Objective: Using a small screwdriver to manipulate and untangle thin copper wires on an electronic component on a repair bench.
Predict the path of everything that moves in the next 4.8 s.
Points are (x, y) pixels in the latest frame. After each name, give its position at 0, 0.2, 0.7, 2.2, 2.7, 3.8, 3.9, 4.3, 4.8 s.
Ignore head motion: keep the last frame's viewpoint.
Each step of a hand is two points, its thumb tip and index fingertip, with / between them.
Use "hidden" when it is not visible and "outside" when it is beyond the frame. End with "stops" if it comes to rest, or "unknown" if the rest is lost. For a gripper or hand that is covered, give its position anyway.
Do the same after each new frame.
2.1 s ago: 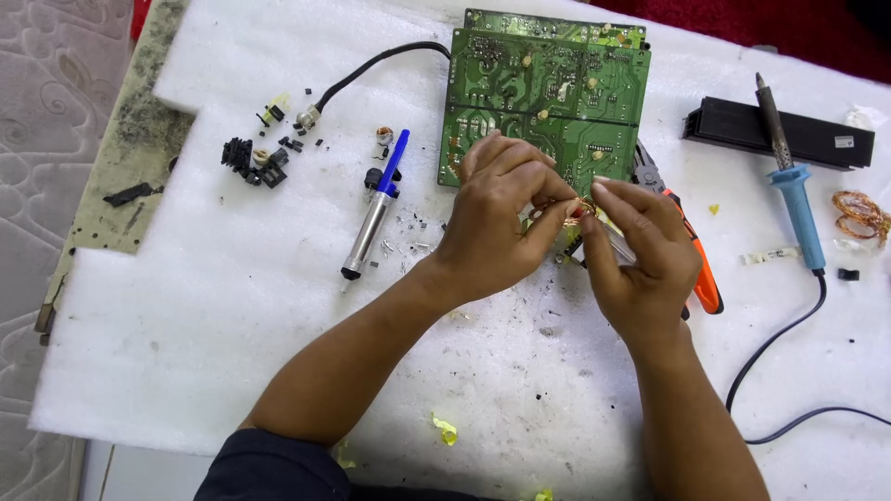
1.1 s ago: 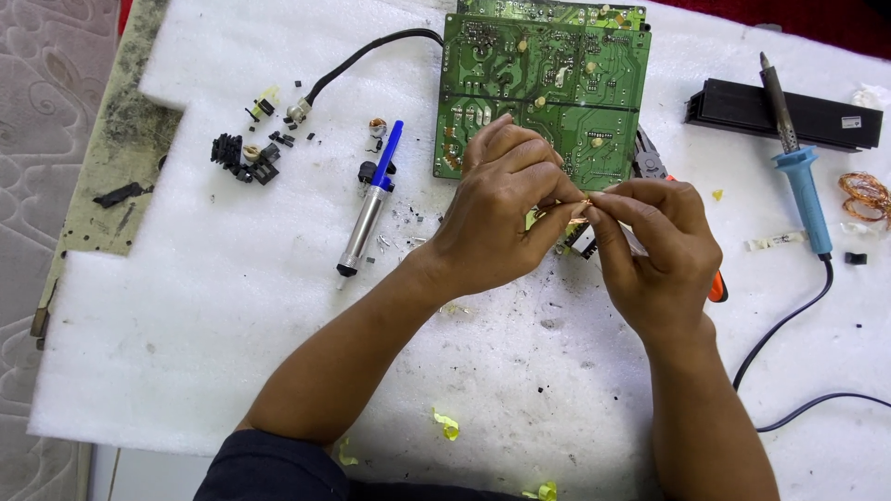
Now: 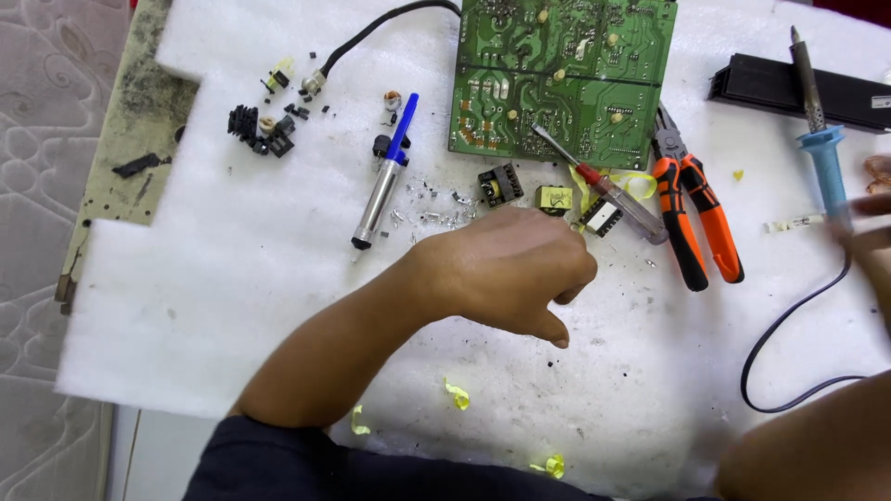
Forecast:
small white ring coil with copper winding: (393, 99) (393, 99) (393, 99) (393, 99) hidden (584, 183) (586, 183) (586, 188) (580, 191)
crumpled yellow tape scrap: (457, 395) (456, 403) (514, 297) (570, 255) stops
left hand: (557, 343)/(544, 300) (468, 411)/(473, 357) (485, 295)/(504, 286) (496, 170)/(459, 162) (404, 106)/(399, 85) (580, 199)/(591, 171) (584, 198)/(595, 171) (587, 197)/(595, 175) (584, 195)/(597, 178)
right hand: (832, 229)/(845, 218) (575, 495)/(537, 470) (559, 468)/(548, 446) (624, 201)/(633, 173) (646, 174)/(647, 171) (597, 201)/(602, 191) (597, 202)/(598, 188) (598, 209)/(596, 192) (601, 212)/(595, 200)

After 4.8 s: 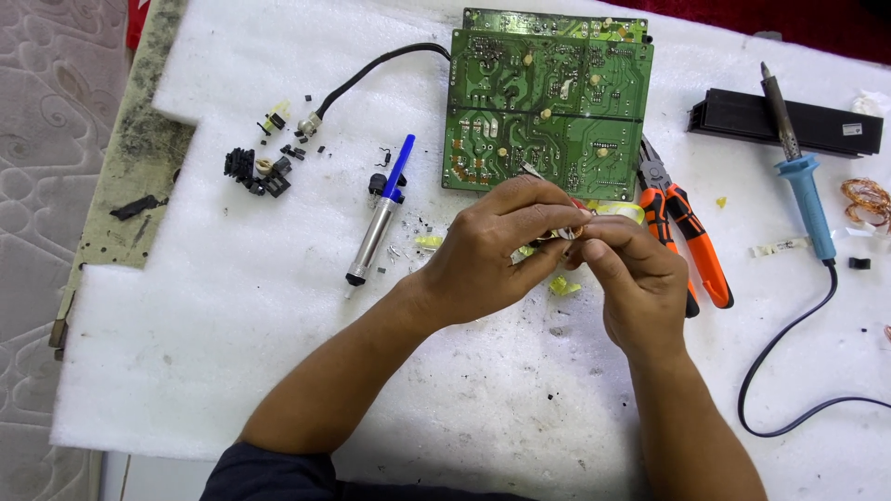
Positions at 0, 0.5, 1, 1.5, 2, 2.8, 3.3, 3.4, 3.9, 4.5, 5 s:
small white ring coil with copper winding: (567, 232) (566, 238) (583, 248) (581, 248) (580, 248) (519, 169) (565, 231) (568, 233) (570, 230) (571, 232) (572, 221)
left hand: (571, 234)/(583, 218) (570, 248)/(582, 222) (576, 264)/(594, 225) (569, 251)/(592, 227) (579, 249)/(600, 220) (513, 187)/(523, 158) (570, 246)/(578, 212) (574, 249)/(581, 216) (575, 245)/(584, 212) (571, 235)/(584, 210) (570, 229)/(581, 203)
right hand: (589, 246)/(582, 235) (578, 244)/(585, 243) (594, 264)/(596, 264) (578, 254)/(585, 240) (599, 247)/(600, 249) (583, 278)/(575, 272) (573, 251)/(576, 249) (574, 248)/(574, 249) (584, 242)/(580, 244) (581, 230)/(588, 225) (566, 250)/(567, 265)

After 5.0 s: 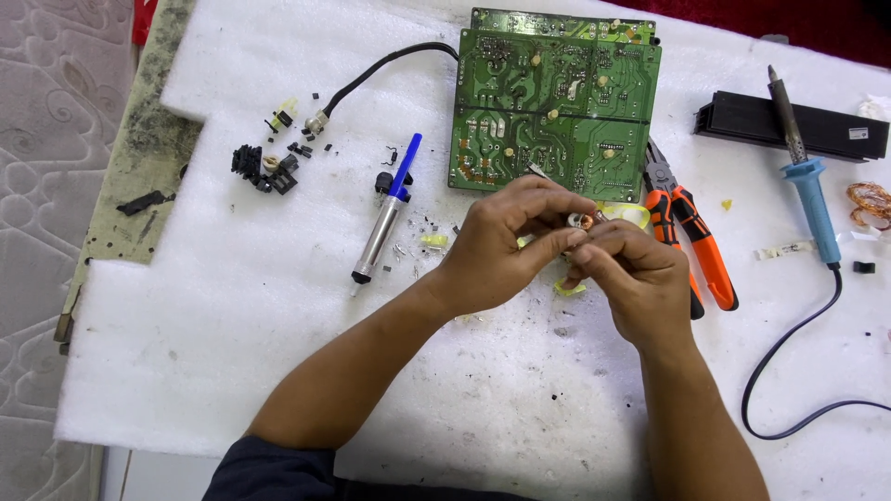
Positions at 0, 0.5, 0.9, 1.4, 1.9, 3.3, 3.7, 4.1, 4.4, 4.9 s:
small white ring coil with copper winding: (581, 221) (587, 230) (577, 215) (587, 224) (587, 217) (564, 210) (574, 215) (580, 218) (575, 216) (565, 194)
left hand: (577, 230)/(589, 204) (587, 240)/(599, 211) (575, 225)/(587, 194) (584, 231)/(592, 204) (585, 226)/(594, 199) (569, 223)/(575, 197) (580, 228)/(586, 199) (576, 225)/(587, 208) (574, 221)/(584, 201) (566, 209)/(568, 177)
right hand: (572, 250)/(573, 265) (587, 240)/(590, 233) (580, 252)/(577, 242) (587, 245)/(592, 235) (598, 264)/(598, 266) (586, 235)/(582, 225) (587, 239)/(587, 225) (592, 236)/(603, 221) (575, 254)/(584, 249) (611, 226)/(625, 215)

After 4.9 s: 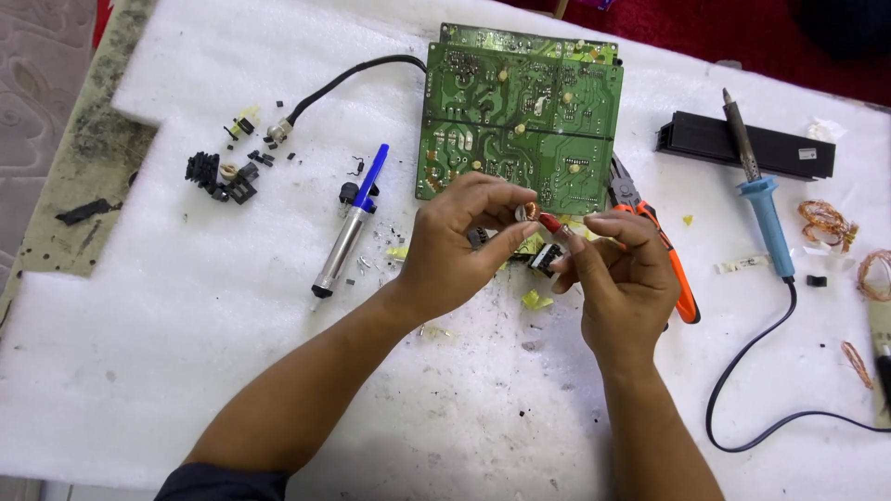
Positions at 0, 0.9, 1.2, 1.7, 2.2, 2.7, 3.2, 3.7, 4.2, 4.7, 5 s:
small white ring coil with copper winding: (528, 212) (545, 242) (528, 222) (541, 243) (542, 242) (508, 203) (547, 244) (537, 229) (548, 248) (510, 198) (527, 218)
left hand: (529, 226)/(530, 195) (546, 257)/(553, 228) (532, 236)/(535, 205) (542, 252)/(551, 227) (544, 252)/(549, 228) (511, 217)/(513, 193) (547, 258)/(553, 228) (541, 245)/(544, 211) (546, 253)/(552, 235) (509, 211)/(515, 190) (526, 232)/(531, 203)
right hand: (574, 244)/(588, 233) (552, 253)/(556, 247) (560, 247)/(564, 241) (560, 247)/(561, 234) (548, 306)/(543, 290) (535, 285)/(526, 313) (564, 252)/(560, 250) (554, 256)/(556, 249) (540, 266)/(555, 261) (529, 348)/(530, 359) (547, 256)/(548, 234)

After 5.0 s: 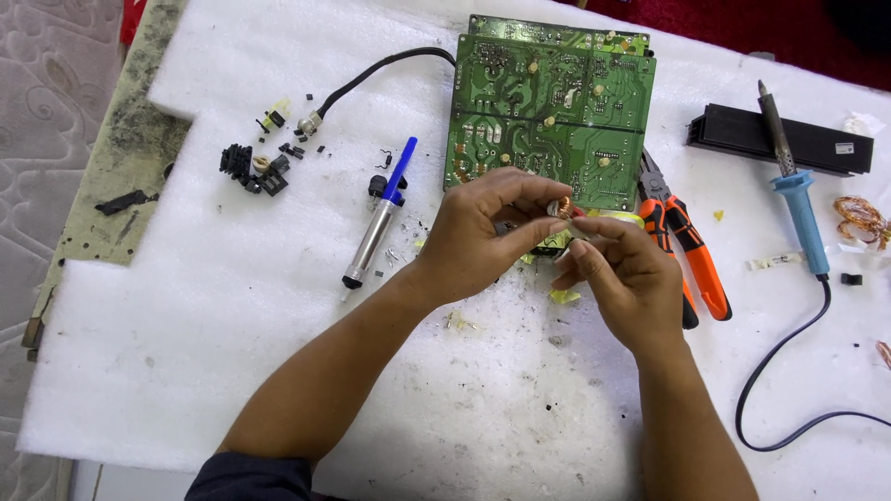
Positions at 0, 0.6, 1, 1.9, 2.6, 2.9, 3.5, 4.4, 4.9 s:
small white ring coil with copper winding: (560, 207) (571, 229) (574, 233) (528, 179) (567, 217) (577, 236) (569, 231) (520, 172) (477, 131)
left hand: (558, 221)/(564, 192) (572, 240)/(581, 211) (575, 242)/(585, 214) (526, 191)/(533, 167) (567, 232)/(572, 196) (577, 248)/(588, 219) (568, 236)/(580, 214) (523, 185)/(524, 163) (483, 145)/(480, 123)
right hand: (575, 246)/(576, 224) (578, 248)/(577, 242) (583, 243)/(582, 236) (536, 334)/(526, 333) (580, 245)/(572, 240) (586, 246)/(578, 245) (576, 252)/(601, 235) (533, 328)/(550, 340) (582, 249)/(593, 263)

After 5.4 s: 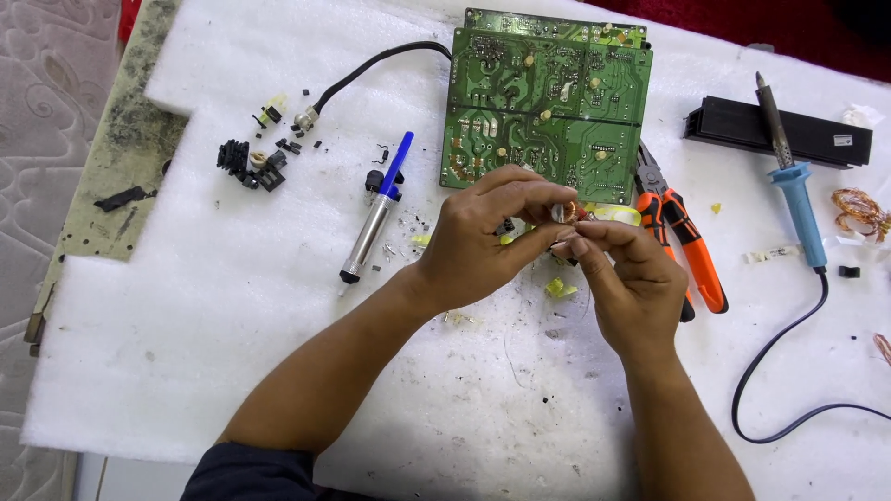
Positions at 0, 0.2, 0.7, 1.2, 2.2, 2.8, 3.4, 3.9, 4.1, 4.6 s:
small white ring coil with copper winding: (564, 212) (571, 233) (573, 229) (559, 214) (495, 140) (575, 232) (571, 225) (563, 219) (519, 168) (555, 197)
left hand: (567, 226)/(572, 197) (577, 247)/(584, 217) (576, 242)/(586, 216) (563, 223)/(569, 199) (496, 159)/(498, 133) (577, 249)/(586, 218) (571, 235)/(582, 211) (565, 227)/(573, 206) (517, 174)/(523, 153) (553, 210)/(562, 181)
right hand: (576, 243)/(583, 228) (580, 245)/(585, 237) (576, 241)/(582, 235) (576, 237)/(579, 231) (551, 258)/(543, 254) (584, 239)/(584, 236) (578, 239)/(581, 235) (573, 307)/(574, 304) (554, 291)/(536, 261) (567, 251)/(582, 215)

